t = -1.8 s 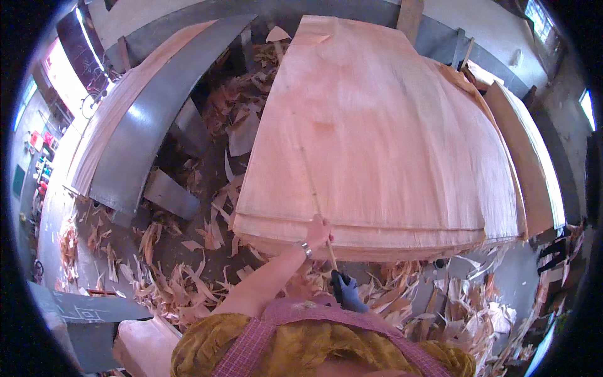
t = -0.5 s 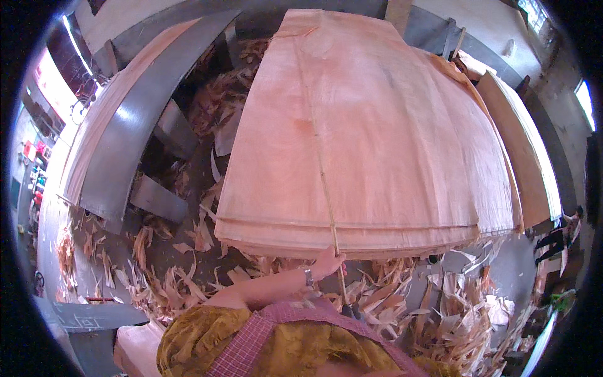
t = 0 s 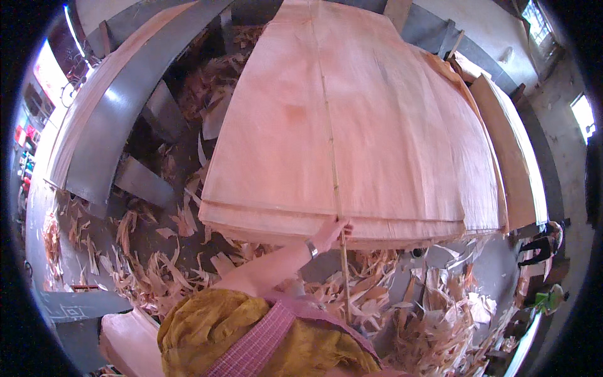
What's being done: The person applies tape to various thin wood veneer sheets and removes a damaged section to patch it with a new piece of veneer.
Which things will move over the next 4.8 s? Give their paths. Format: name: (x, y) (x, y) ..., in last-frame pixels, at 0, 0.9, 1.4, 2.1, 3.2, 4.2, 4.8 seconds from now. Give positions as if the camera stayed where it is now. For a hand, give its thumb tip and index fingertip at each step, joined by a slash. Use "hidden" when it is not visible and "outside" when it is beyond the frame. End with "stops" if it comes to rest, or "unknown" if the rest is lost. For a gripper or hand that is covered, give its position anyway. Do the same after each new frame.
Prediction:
long bamboo stick: (334, 160) (374, 171) (353, 142) (337, 131) (297, 116) (340, 48) (285, 45)
torn veneer scrap: (297, 17) (297, 17) (297, 17) (297, 17) outside hidden hidden
small utility knife: hidden hidden hidden hidden hidden (360, 107) (312, 97)
left hand: (347, 218)/(346, 222) (415, 266)/(416, 275) (380, 190)/(382, 198) (350, 181)/(348, 189) (310, 149)/(305, 152) (295, 229)/(292, 204) (286, 232)/(284, 212)
right hand: (350, 320)/(346, 322) (438, 358)/(439, 359) (416, 331)/(418, 330) (355, 304)/(356, 304) (345, 277)/(342, 279) (355, 102)/(356, 112) (306, 91)/(310, 99)

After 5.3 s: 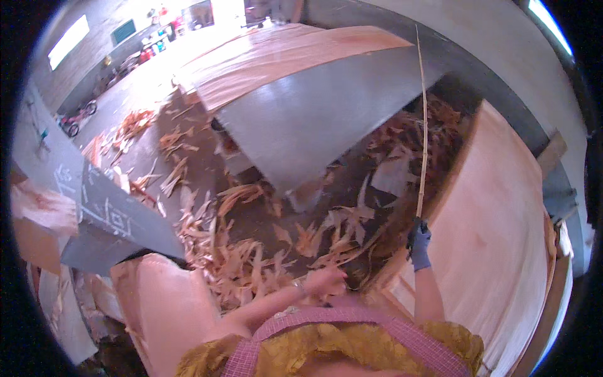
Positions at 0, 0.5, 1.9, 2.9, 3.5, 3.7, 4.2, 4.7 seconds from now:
long bamboo stick: (425, 127) (295, 84) (241, 71) (196, 85) (189, 86) (187, 80) (190, 87) hidden
large veneer sheet with a hole: (287, 58) (287, 58) (251, 78) (231, 46) (231, 53) stops
small utility knife: (413, 236) (281, 151) (224, 107) (208, 57) (203, 83) (203, 79) (204, 79) (197, 89)
left hand: (344, 287)/(346, 281) (234, 183)/(237, 180) (209, 97)/(208, 98) (195, 84)/(196, 85) (194, 82)/(192, 83) (191, 77)/(188, 77) (195, 82)/(193, 83) (193, 83)/(190, 85)
right hand: (419, 219)/(414, 219) (286, 136)/(283, 142) (223, 108)/(234, 105) (204, 58)/(213, 56) (202, 80)/(203, 85) (202, 77)/(201, 82) (203, 77)/(200, 81) (197, 87)/(196, 91)

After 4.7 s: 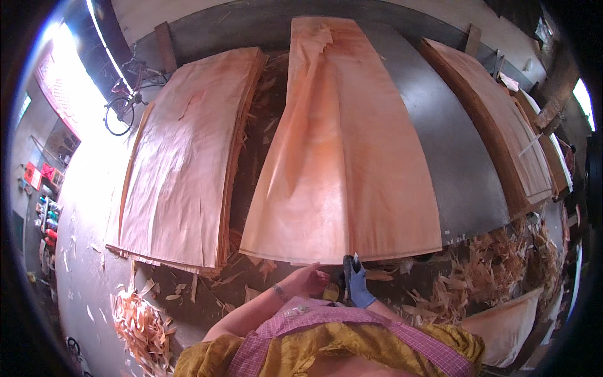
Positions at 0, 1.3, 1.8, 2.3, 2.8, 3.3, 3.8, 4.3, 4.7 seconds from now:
long bamboo stick: hidden (340, 277) (348, 252) hidden hidden hidden hidden hidden hidden
large veneer sheet with a hole: (306, 156) (310, 157) (312, 156) (362, 163) (402, 157) (415, 146) (435, 147) (448, 149) (445, 148)
small utility knife: (355, 261) (352, 281) (357, 264) (470, 238) (525, 180) (520, 184) (507, 208) (497, 212) (510, 215)
left hand: (320, 263)/(321, 270) (269, 210)/(266, 215) (273, 209)/(272, 214) (334, 201)/(336, 204) (453, 181)/(453, 185) (456, 191)/(455, 195) (450, 221)/(447, 223) (430, 216)/(414, 212) (403, 214)/(399, 218)
right hand: (348, 259)/(346, 264) (345, 279)/(356, 275) (350, 256)/(353, 265) (461, 231)/(463, 235) (534, 185)/(537, 187) (518, 184)/(519, 185) (508, 205)/(507, 205) (497, 201)/(497, 208) (507, 203)/(508, 208)

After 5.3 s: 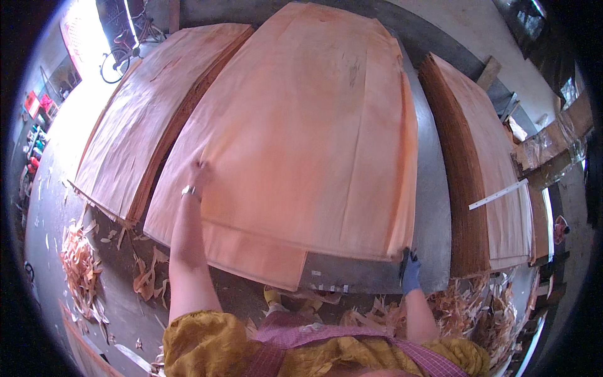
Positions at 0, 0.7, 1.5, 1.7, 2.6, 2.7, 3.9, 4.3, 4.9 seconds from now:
long bamboo stick: hidden hidden (388, 285) (382, 285) (383, 286) (383, 289) (383, 204) (390, 191) (388, 208)
large veneer sheet with a hole: (311, 141) (282, 145) (312, 145) (315, 146) (320, 153) (323, 155) (382, 162) (383, 167) (332, 173)
small utility knife: (404, 264) (384, 284) hidden hidden hidden hidden hidden hidden hidden
left hand: (211, 166)/(211, 173) (178, 191)/(177, 196) (283, 243)/(278, 231) (309, 238)/(301, 226) (318, 225)/(310, 225) (322, 225)/(315, 224) (452, 229)/(451, 225) (452, 239)/(447, 233) (214, 226)/(214, 236)
right hand: (408, 254)/(406, 259) (390, 272)/(389, 275) (386, 321)/(382, 322) (378, 332)/(376, 332) (375, 329)/(371, 333) (376, 328)/(371, 333) (369, 320)/(365, 323) (368, 322)/(365, 325) (381, 313)/(377, 315)

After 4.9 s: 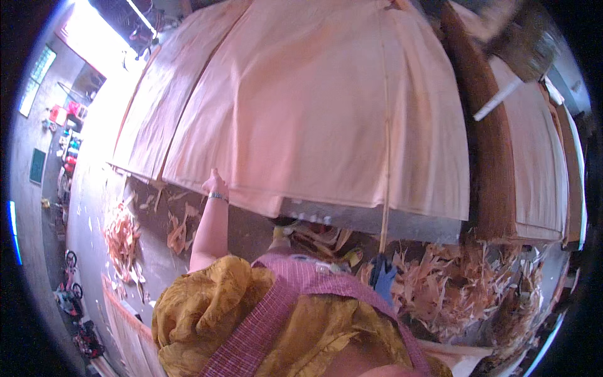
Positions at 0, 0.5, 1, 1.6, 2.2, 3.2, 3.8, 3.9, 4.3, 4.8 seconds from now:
long bamboo stick: (387, 141) (364, 129) (358, 94) (353, 111) (328, 84) (521, 198) (545, 183) (534, 166) (530, 53) (530, 53)
large veneer sheet with a hole: (325, 108) (294, 120) (292, 114) (285, 102) (283, 98) (302, 80) stops
white perforated tape strip: (497, 100) (497, 100) (497, 100) (497, 100) (497, 100) (497, 100) (497, 100) (497, 100) (497, 100) (490, 82)
left hand: (215, 166)/(216, 175) (204, 172)/(206, 181) (190, 164)/(182, 166) (163, 152)/(163, 155) (157, 155)/(151, 154) (360, 200)/(362, 183) (367, 182)/(365, 173) (393, 177)/(391, 168) (433, 127)/(416, 128) (469, 109)/(460, 106)
right hand: (379, 260)/(375, 262) (344, 194)/(355, 196) (332, 193)/(358, 188) (336, 202)/(354, 196) (323, 197)/(339, 193) (475, 272)/(476, 273) (530, 242)/(533, 240) (534, 232)/(538, 229) (503, 160)/(503, 155) (484, 91)/(478, 86)

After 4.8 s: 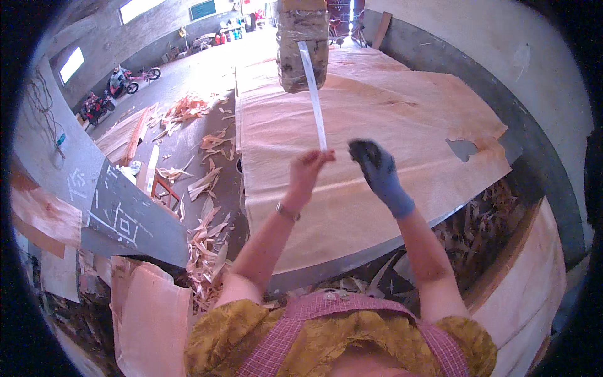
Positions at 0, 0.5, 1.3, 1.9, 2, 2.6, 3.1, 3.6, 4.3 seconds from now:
large veneer sheet with a hole: (363, 146) (363, 146) (363, 146) (363, 146) (363, 146) (363, 146) (363, 146) (363, 146) (500, 104)
small utility knife: (358, 153) (334, 105) (436, 170) (518, 216) (524, 213) (557, 175) (550, 144) (517, 138) (502, 110)
white perforated tape strip: (318, 113) (337, 180) (440, 212) (509, 214) (515, 207) (544, 199) (560, 178) (541, 169) (541, 169)
left hand: (328, 154)/(330, 155) (331, 235)/(339, 232) (419, 120)/(426, 119) (520, 193)/(518, 190) (527, 189)/(526, 184) (554, 158)/(555, 156) (553, 140)/(553, 137) (504, 131)/(503, 128) (502, 113)/(499, 113)
right hand: (358, 156)/(357, 149) (326, 104)/(319, 107) (428, 171)/(431, 160) (516, 212)/(515, 207) (523, 210)/(522, 207) (548, 170)/(549, 167) (547, 142)/(545, 140) (517, 138)/(514, 139) (503, 114)/(501, 109)

